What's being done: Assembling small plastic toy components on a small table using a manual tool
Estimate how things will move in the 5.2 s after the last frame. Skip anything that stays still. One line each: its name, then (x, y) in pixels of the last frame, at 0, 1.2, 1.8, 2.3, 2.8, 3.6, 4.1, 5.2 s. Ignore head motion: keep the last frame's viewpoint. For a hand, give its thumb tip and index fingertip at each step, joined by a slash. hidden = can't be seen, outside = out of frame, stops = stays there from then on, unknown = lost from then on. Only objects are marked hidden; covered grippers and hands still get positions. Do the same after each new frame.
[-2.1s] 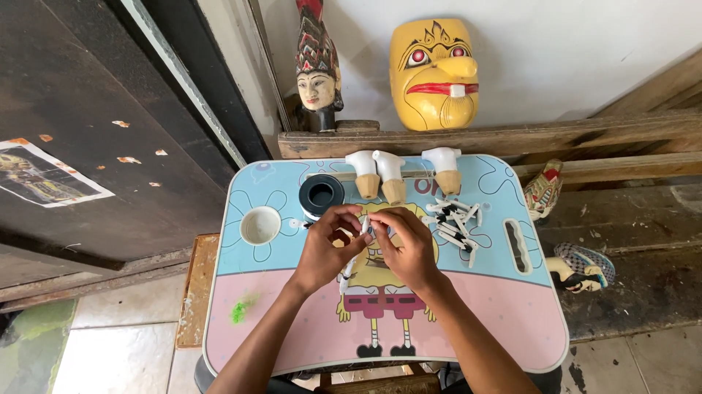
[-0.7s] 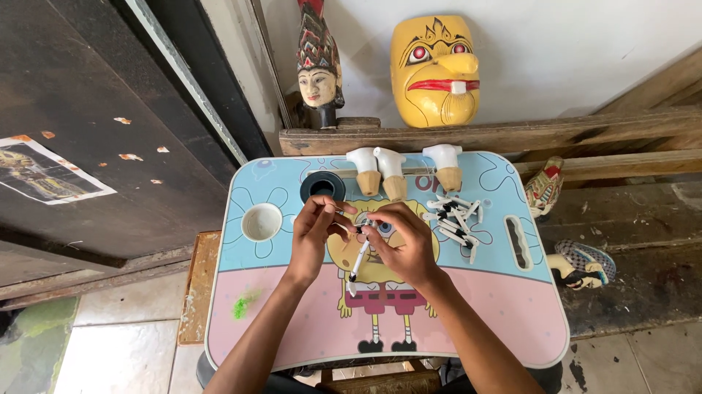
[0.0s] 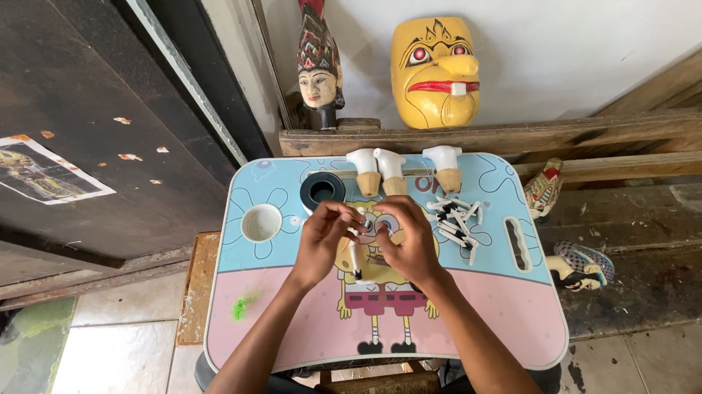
white and tan puppet torso: (365, 170) (365, 170) (367, 168) (361, 182) (365, 210) (342, 223) (344, 222) (347, 225)
left hand: (347, 215)/(351, 214) (361, 215)/(364, 209) (366, 199)/(368, 175) (361, 218)/(359, 193) (373, 251)/(363, 226) (355, 230)/(336, 217) (357, 231)/(338, 218) (362, 233)/(342, 218)
right hand: (381, 222)/(373, 209) (392, 215)/(390, 213) (393, 213)/(391, 212) (396, 211)/(393, 208) (389, 216)/(388, 217) (373, 228)/(372, 230) stops

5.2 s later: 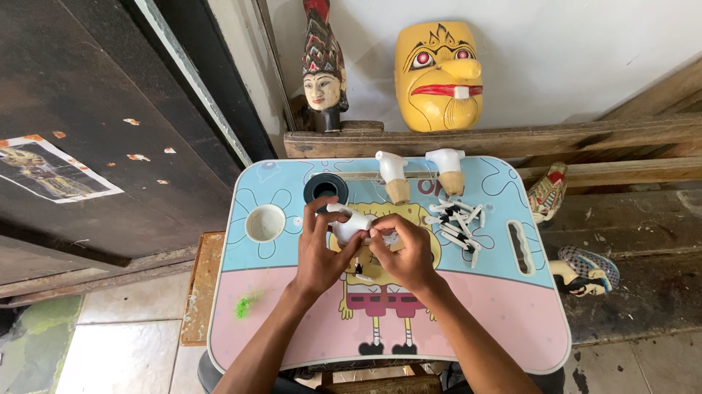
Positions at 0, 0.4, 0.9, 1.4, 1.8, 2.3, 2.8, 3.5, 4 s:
left hand: (364, 234)/(344, 219) (358, 227)/(341, 214) (360, 231)/(344, 215) (361, 231)/(345, 215) (361, 232)/(344, 217) (363, 232)/(346, 218) (357, 234)/(351, 220) (348, 229)/(347, 226) (344, 232)/(344, 232)
right hand: (373, 230)/(374, 232) (376, 223)/(365, 217) (370, 227)/(368, 218) (374, 225)/(373, 214) (374, 226)/(373, 210) (375, 224)/(374, 214) (370, 226)/(367, 211) (367, 227)/(361, 216) (365, 232)/(358, 220)

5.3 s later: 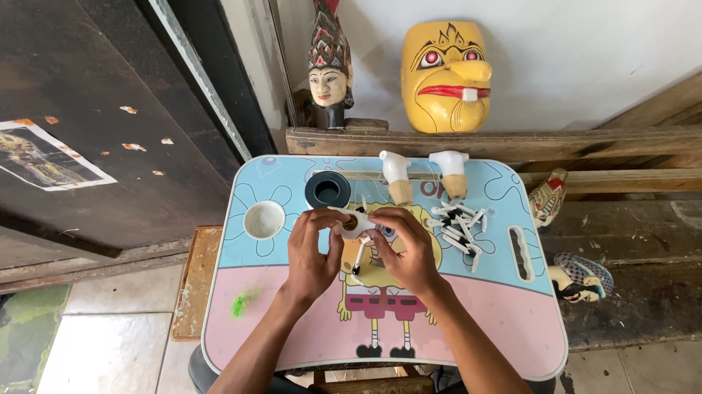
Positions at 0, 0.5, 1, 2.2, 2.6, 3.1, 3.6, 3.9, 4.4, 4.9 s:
white jointed puppet arm with black band: (358, 262) (358, 261) (366, 258) (371, 257) (371, 257) (372, 259) stops
dark spool of white thread: (327, 192) (327, 192) (327, 192) (327, 192) (330, 194) (341, 192) stops
left hand: (335, 223)/(342, 224) (328, 221)/(334, 222) (302, 218)/(314, 220) (294, 210)/(306, 217) (298, 209)/(309, 216) (292, 208)/(302, 213) (359, 233)/(337, 219) (354, 230)/(351, 228) (341, 225)/(346, 225) (347, 230)/(347, 234)
right hand: (371, 230)/(368, 218) (375, 226)/(372, 214) (376, 225)/(373, 213) (378, 223)/(374, 211) (377, 224)/(372, 212) (381, 221)/(376, 209) (382, 221)/(379, 208) (384, 220)/(380, 207) stops

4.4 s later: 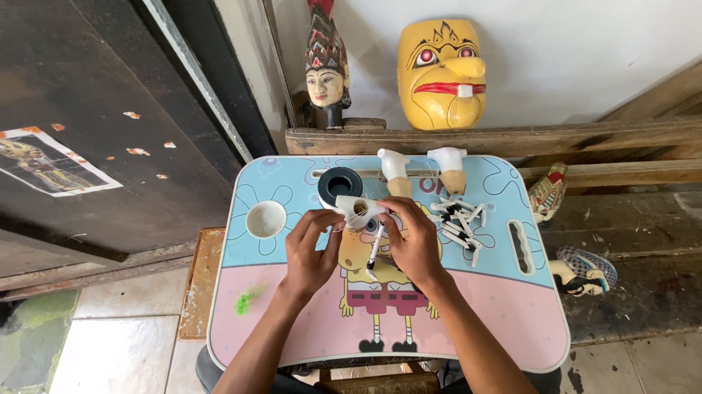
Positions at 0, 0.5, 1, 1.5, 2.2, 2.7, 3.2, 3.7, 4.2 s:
white and tan puppet torso: (359, 210) (360, 210) (370, 204) stops
left hand: (340, 221)/(344, 221) (346, 226)/(345, 230) (347, 227)/(348, 228) (351, 230)/(359, 230) (345, 218)/(348, 216) (344, 219)/(348, 218) (352, 222)/(353, 221) (357, 225)/(358, 222) (364, 229)/(365, 224)
right hand: (382, 214)/(379, 201) (383, 213)/(380, 200) (399, 207)/(398, 193) (396, 212)/(397, 197) (389, 216)/(385, 212) (392, 214)/(388, 208) (370, 227)/(366, 224) stops

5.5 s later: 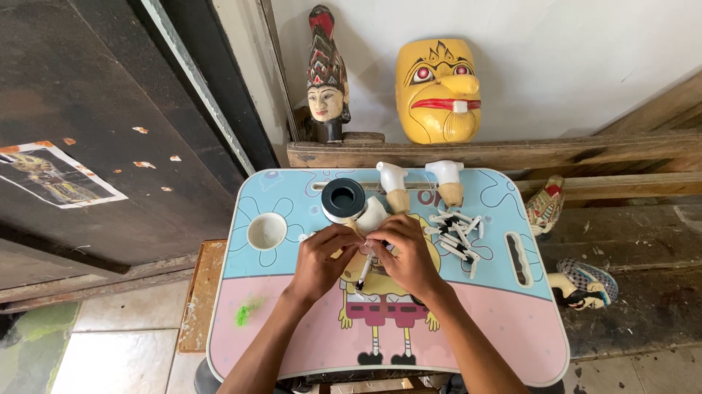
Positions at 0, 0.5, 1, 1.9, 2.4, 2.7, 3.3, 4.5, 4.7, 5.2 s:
left hand: (359, 241)/(363, 241) (356, 244)/(353, 240) (356, 244)/(358, 245) (356, 241)/(356, 238) (362, 244)/(366, 236) (357, 242)/(363, 235) (359, 245)/(362, 226) (357, 243)/(362, 233) (361, 243)/(363, 229) (361, 239)/(366, 235)

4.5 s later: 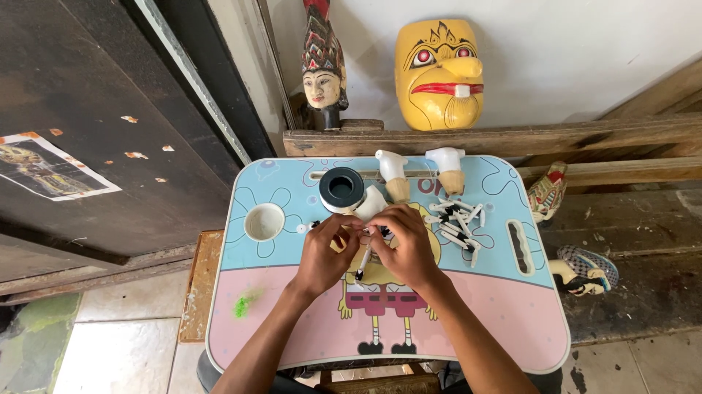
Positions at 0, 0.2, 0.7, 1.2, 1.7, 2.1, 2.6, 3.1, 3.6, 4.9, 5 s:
left hand: (356, 234)/(361, 225) (360, 234)/(362, 220) (360, 231)/(366, 227) (357, 224)/(358, 222) (364, 233)/(363, 218) (357, 228)/(357, 220) (355, 227)/(353, 216) (352, 226)/(350, 216) (346, 221)/(344, 218) (357, 233)/(355, 218) (357, 234)/(355, 217)
right hand: (374, 225)/(369, 227) (373, 225)/(366, 225) (371, 227)/(366, 226) (366, 232)/(358, 226) (369, 229)/(363, 226) (375, 224)/(371, 221) (384, 215)/(381, 214) (381, 220)/(377, 201) (373, 224)/(369, 222) (366, 228)/(362, 225) (367, 228)/(363, 226)

